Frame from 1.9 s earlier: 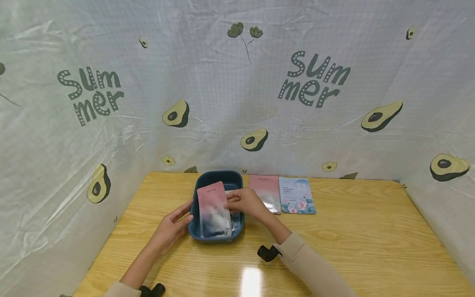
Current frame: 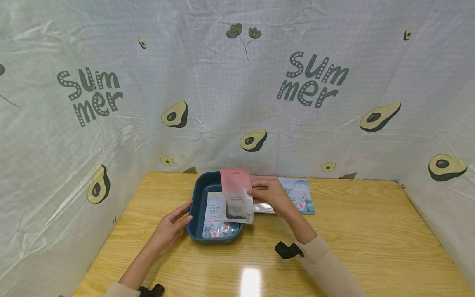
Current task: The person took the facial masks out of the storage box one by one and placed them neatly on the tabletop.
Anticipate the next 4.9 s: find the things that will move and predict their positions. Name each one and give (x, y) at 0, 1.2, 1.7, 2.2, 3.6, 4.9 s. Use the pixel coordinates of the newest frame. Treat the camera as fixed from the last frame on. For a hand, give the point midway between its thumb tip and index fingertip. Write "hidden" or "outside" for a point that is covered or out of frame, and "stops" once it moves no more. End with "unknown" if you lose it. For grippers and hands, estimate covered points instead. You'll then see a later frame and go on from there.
pink and silver facial mask packet: (237, 196) (274, 184) (295, 183) (313, 182) (334, 195) (330, 199)
right hand: (244, 189) (285, 180) (305, 181) (323, 181) (343, 191) (336, 185)

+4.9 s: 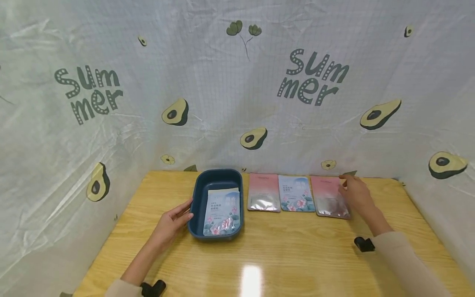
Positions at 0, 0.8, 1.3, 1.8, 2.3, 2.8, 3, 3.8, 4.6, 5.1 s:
blue floral facial mask packet: (222, 212) (222, 212) (222, 212) (222, 212) (221, 212) (215, 211) (217, 210) (216, 211) (214, 210) (220, 199)
right hand: (336, 183) (245, 168) (210, 173) (215, 189) (212, 192) (218, 190) (222, 189) (220, 197) (214, 201) (226, 192)

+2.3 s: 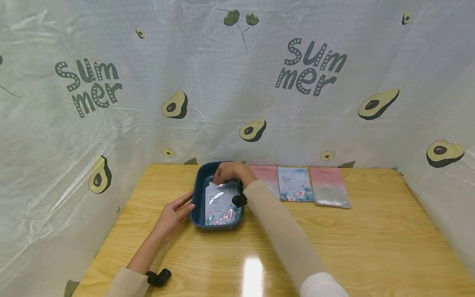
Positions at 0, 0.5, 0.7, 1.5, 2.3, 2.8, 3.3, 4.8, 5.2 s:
blue floral facial mask packet: (221, 204) (215, 203) (217, 202) (216, 203) (214, 202) (220, 191) (235, 181) (271, 216) (266, 226)
right hand: (212, 184) (219, 182) (222, 181) (220, 189) (214, 193) (226, 184) (244, 177) (282, 213) (277, 223)

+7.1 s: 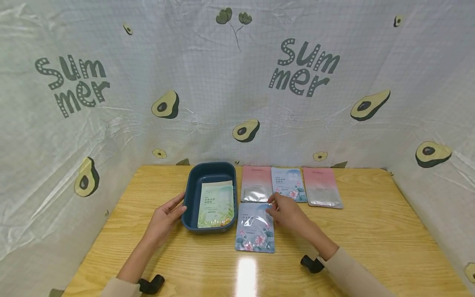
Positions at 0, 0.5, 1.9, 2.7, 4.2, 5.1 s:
right hand: (263, 207) (214, 179) (209, 189) (213, 184) (219, 192) (213, 197)

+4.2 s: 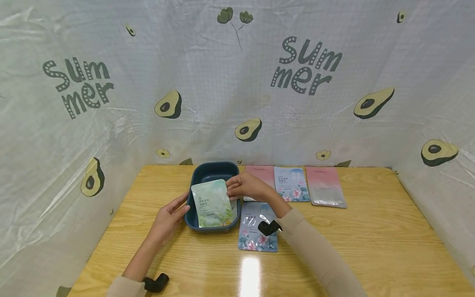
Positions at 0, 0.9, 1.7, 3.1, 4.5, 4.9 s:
green facial mask packet: (212, 204) (211, 203) (210, 201) (227, 189) (302, 222) (302, 229)
right hand: (222, 191) (216, 196) (215, 194) (237, 185) (314, 212) (312, 222)

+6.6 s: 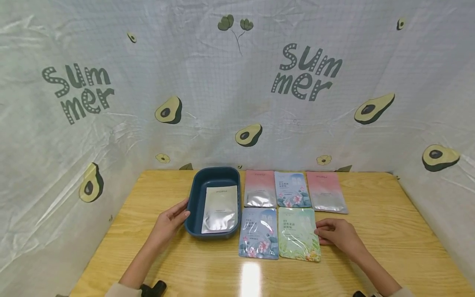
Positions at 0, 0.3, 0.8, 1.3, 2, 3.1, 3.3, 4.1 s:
right hand: (312, 229) (312, 229) (301, 195) (254, 182) (198, 173) (213, 189) (216, 187) (215, 186)

